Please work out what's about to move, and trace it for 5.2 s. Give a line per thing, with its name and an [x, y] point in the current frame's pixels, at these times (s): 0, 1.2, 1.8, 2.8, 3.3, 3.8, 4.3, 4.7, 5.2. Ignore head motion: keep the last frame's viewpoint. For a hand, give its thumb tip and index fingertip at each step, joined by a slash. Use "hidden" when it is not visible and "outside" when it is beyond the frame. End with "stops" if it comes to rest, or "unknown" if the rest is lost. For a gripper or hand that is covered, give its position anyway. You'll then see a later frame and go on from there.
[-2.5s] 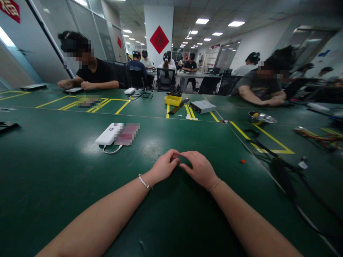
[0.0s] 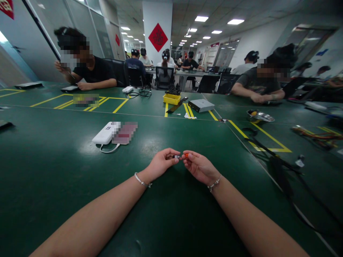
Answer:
small silver metal connector: [176, 156] [177, 154] [176, 155] [177, 157] [175, 153] [174, 154] [219, 147] [228, 152] [240, 158]
small orange plastic piece: [186, 155] [184, 158] [183, 158] [181, 155] [177, 151] [177, 151] [202, 154] [220, 155] [240, 157]
right hand: [187, 155]/[185, 153] [186, 159]/[188, 156] [185, 159]/[185, 155] [181, 159]/[182, 155] [179, 161]/[177, 150] [180, 158]/[177, 150] [215, 147]/[214, 146] [241, 155]/[238, 157] [207, 149]/[204, 144]

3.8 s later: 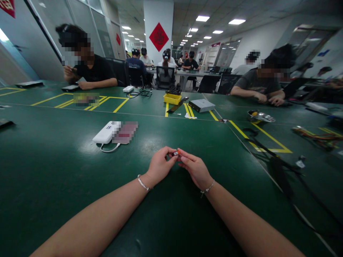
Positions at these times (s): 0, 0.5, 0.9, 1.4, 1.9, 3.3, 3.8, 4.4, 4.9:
small silver metal connector: [175, 153] [220, 147] [229, 152] [241, 158] [241, 158] hidden [178, 157] stops
small orange plastic piece: [178, 151] [204, 154] [222, 155] [241, 157] [241, 157] [241, 157] [219, 156] [191, 154] [189, 155]
left hand: [176, 157]/[176, 154] [177, 162]/[178, 154] [176, 162]/[178, 157] [177, 162]/[179, 155] [177, 164]/[180, 154] [180, 166]/[181, 162] [177, 159]/[179, 157] [176, 158]/[179, 155] [179, 159]/[180, 155]
right hand: [181, 158]/[178, 150] [215, 147]/[215, 146] [242, 156]/[239, 157] [208, 149]/[204, 144] [211, 151]/[213, 145] [179, 160]/[180, 163] [234, 152]/[240, 151] [194, 154]/[192, 153] [191, 154]/[189, 151]

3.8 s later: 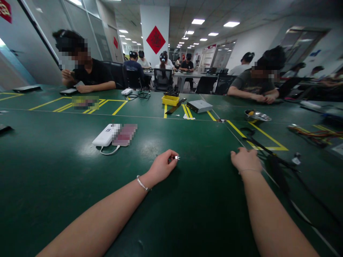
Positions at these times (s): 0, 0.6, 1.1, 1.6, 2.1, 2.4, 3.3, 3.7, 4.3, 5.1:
small silver metal connector: [177, 157] [176, 156] [178, 156] [179, 155] [178, 157] [180, 159] [180, 159] [182, 162] [182, 162] [180, 159]
small orange plastic piece: [217, 155] [190, 154] [187, 155] [187, 156] [187, 159] [184, 159] [182, 157] [184, 162] [185, 164] [183, 158]
right hand: [231, 151]/[237, 150] [192, 154]/[190, 153] [190, 154]/[188, 151] [189, 154]/[188, 155] [187, 155]/[187, 158] [184, 154]/[185, 161] [183, 158]/[180, 158] [184, 162]/[182, 158] stops

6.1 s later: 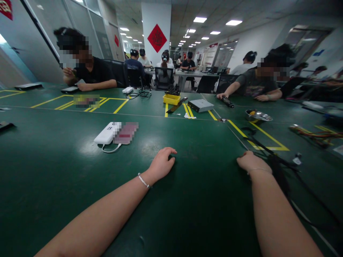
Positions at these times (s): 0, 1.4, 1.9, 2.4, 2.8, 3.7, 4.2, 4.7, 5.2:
small orange plastic piece: hidden hidden hidden [239, 157] [239, 157] [188, 156] [186, 155] stops
left hand: [172, 158]/[177, 154] [176, 163]/[180, 158] [176, 163]/[179, 158] [182, 166]/[182, 158] [178, 158]/[178, 155] stops
right hand: [238, 156]/[243, 155] [242, 160]/[240, 160] [244, 157]/[244, 159] [183, 158]/[183, 162] [206, 150]/[206, 147] [188, 157]/[188, 154] stops

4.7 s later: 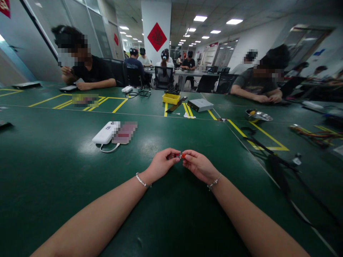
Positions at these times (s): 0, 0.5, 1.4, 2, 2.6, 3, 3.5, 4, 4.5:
small silver metal connector: [179, 156] [178, 155] [178, 156] [177, 154] [176, 155] [177, 156] [201, 156] [222, 157] [241, 158]
small orange plastic piece: [183, 156] [183, 154] [181, 153] [180, 152] [179, 153] [180, 153] [205, 155] [226, 156] [244, 157]
right hand: [185, 157]/[185, 155] [185, 156]/[185, 154] [183, 154]/[182, 154] [183, 153]/[180, 153] [182, 154]/[179, 154] [181, 156]/[179, 155] [226, 149]/[225, 148] [245, 156]/[245, 156] [188, 158]/[184, 150]

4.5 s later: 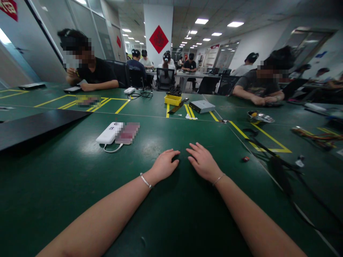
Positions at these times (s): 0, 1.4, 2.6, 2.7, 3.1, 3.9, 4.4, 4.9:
small silver metal connector: [244, 159] hidden [177, 153] [177, 153] [177, 153] [179, 155] stops
small orange plastic piece: [247, 158] hidden hidden hidden hidden [186, 155] stops
left hand: [178, 160]/[181, 153] [178, 163]/[182, 159] [177, 154]/[179, 152] [176, 154]/[179, 152] [179, 157]/[179, 152] [181, 160]/[179, 157] stops
right hand: [190, 158]/[187, 150] [241, 153]/[241, 151] [222, 150]/[223, 145] [235, 153]/[238, 149] [227, 154]/[226, 153] [185, 158]/[183, 155] [187, 158]/[190, 155] [187, 154]/[188, 157]

